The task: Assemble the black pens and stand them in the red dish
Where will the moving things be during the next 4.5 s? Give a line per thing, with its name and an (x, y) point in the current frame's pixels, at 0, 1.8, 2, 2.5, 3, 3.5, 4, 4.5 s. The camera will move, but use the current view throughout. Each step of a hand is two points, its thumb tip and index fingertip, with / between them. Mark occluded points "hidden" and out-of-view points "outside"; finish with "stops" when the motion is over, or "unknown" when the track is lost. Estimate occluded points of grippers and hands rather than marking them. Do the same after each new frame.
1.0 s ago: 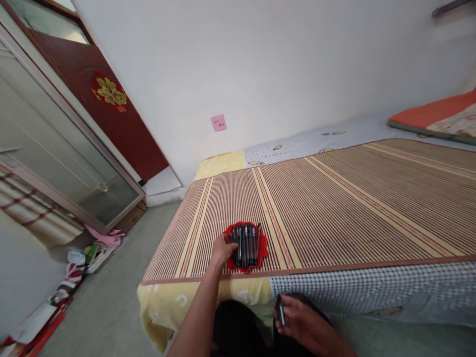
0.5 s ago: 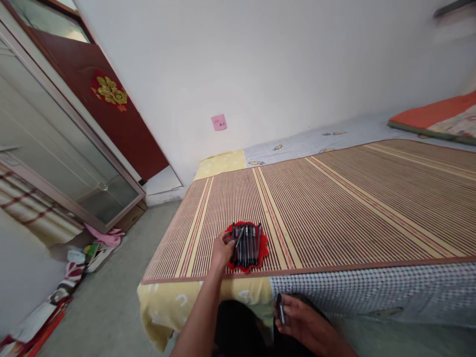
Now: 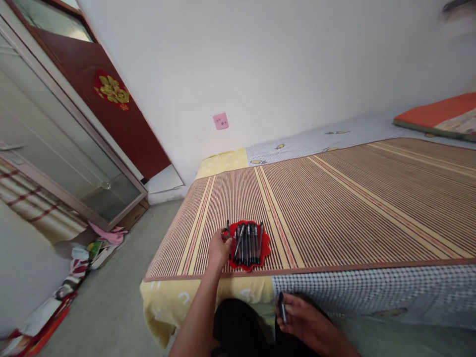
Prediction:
left hand: (231, 239)/(229, 229) (244, 238)/(238, 231) (243, 239)/(238, 232) (245, 238)/(241, 233) (247, 239)/(241, 232) (247, 235)/(241, 231) (249, 237)/(243, 232) (250, 242)/(243, 228)

